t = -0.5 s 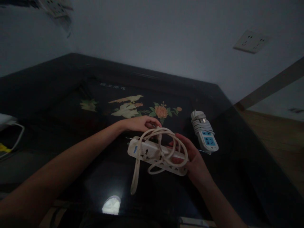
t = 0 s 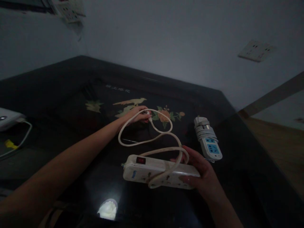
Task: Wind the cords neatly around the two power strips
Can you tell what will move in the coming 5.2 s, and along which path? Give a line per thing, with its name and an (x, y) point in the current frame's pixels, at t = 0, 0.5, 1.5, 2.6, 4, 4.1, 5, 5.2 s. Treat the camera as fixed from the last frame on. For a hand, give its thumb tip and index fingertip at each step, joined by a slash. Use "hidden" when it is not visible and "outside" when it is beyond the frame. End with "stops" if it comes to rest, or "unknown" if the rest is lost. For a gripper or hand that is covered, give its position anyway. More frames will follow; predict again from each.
white Philips power strip with cord: (161, 173) (175, 157) (170, 156) (171, 153) (156, 167) (151, 175) (141, 182) (143, 179)
left hand: (152, 116)/(151, 115) (123, 103)/(122, 98) (119, 100)/(124, 94) (160, 133)/(167, 125) (157, 143)/(159, 138) (152, 149)/(154, 144) (136, 159)/(135, 153) (139, 156)/(136, 150)
right hand: (181, 178)/(178, 149) (190, 156)/(192, 136) (185, 154)/(188, 137) (192, 155)/(194, 135) (182, 155)/(175, 151) (174, 160)/(169, 155) (152, 149)/(148, 148) (154, 146)/(151, 146)

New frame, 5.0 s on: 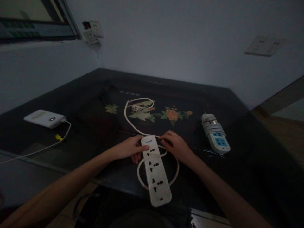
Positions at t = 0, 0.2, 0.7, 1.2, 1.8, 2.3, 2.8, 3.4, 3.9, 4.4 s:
white Philips power strip with cord: (155, 168) (157, 167) (165, 160) (168, 160) (167, 161) (165, 160) (166, 160) (164, 161) (151, 155) (155, 155)
left hand: (151, 148)/(148, 145) (153, 145)/(150, 142) (160, 141)/(159, 133) (133, 107)/(134, 104) (147, 117)/(150, 112) (174, 132)/(181, 128) unknown
right hand: (163, 142)/(159, 141) (165, 139)/(162, 140) (180, 137)/(176, 138) (190, 136)/(186, 136) (184, 155)/(187, 159) (183, 155)/(186, 158) (192, 136)/(183, 127) (189, 138)/(182, 133) (179, 149)/(176, 141) (178, 147)/(175, 145)

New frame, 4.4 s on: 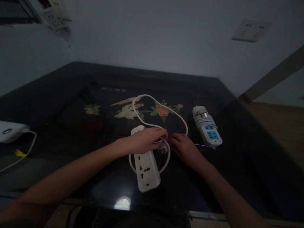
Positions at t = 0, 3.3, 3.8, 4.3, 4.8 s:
white Philips power strip with cord: (144, 158) (150, 154) (150, 156) (151, 159) (150, 162)
right hand: (170, 146)/(166, 144) (174, 143)/(169, 135) (173, 143)/(168, 135) (168, 140)/(166, 136) (168, 142)/(165, 136)

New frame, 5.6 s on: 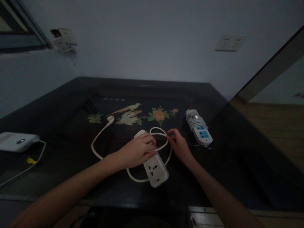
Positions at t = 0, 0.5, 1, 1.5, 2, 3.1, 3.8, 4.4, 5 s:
white Philips power strip with cord: (152, 159) (152, 157) (155, 155) (156, 153) (156, 153) (157, 154) (152, 145) (137, 142) (152, 144)
left hand: (157, 152)/(156, 154) (149, 165)/(158, 164) (134, 155)/(140, 157) (119, 135)/(122, 142) (94, 130)/(98, 131) (149, 136)/(144, 136) (142, 123)/(141, 123) (137, 119)/(140, 117) (143, 124)/(142, 118)
right hand: (168, 137)/(167, 134) (168, 138)/(166, 138) (171, 138)/(168, 138) (171, 140)/(171, 137) (171, 140)/(170, 138) (169, 153)/(163, 149) (162, 157)/(159, 158) (165, 149)/(165, 150) (156, 126)/(157, 127)

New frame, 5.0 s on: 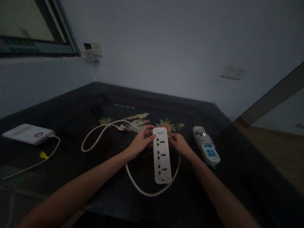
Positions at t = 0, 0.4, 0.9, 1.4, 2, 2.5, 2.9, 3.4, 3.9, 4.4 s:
white Philips power strip with cord: (161, 155) (159, 148) (174, 125) (191, 125) (200, 125) (174, 109) (159, 95) (155, 97) (174, 123) (185, 139)
left hand: (157, 135)/(155, 129) (155, 132)/(153, 123) (171, 113)/(168, 100) (186, 122)/(180, 103) (194, 140)/(194, 125) (178, 113)/(173, 107) (162, 99)/(157, 95) (154, 107)/(152, 104) (166, 135)/(169, 129) (172, 144)/(174, 141)
right hand: (166, 137)/(166, 139) (172, 126)/(171, 133) (199, 112)/(193, 120) (194, 119)/(191, 110) (212, 113)/(215, 104) (198, 112)/(189, 111) (193, 122)/(180, 115) (205, 121)/(200, 122) (234, 113)/(232, 115) (228, 108)/(226, 110)

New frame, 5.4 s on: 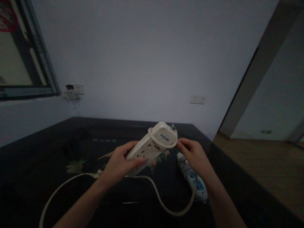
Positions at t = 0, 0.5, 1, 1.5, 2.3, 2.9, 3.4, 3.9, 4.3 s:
white Philips power strip with cord: (150, 149) (139, 143) (127, 136) (141, 156) (154, 183) (154, 156) (169, 192) (152, 148) (133, 135)
left hand: (146, 159)/(145, 147) (138, 148)/(137, 142) (127, 142)/(126, 135) (133, 163)/(137, 152) (141, 183)/(149, 175) (142, 171)/(148, 153) (151, 207)/(153, 190) (141, 169)/(144, 147) (132, 142)/(132, 137)
right hand: (174, 141)/(173, 150) (170, 150)/(168, 155) (157, 164)/(151, 153) (158, 166)/(157, 169) (166, 164)/(171, 165) (174, 138)/(168, 141) (170, 139)/(169, 142) (164, 144)/(163, 155) (159, 153)/(161, 160)

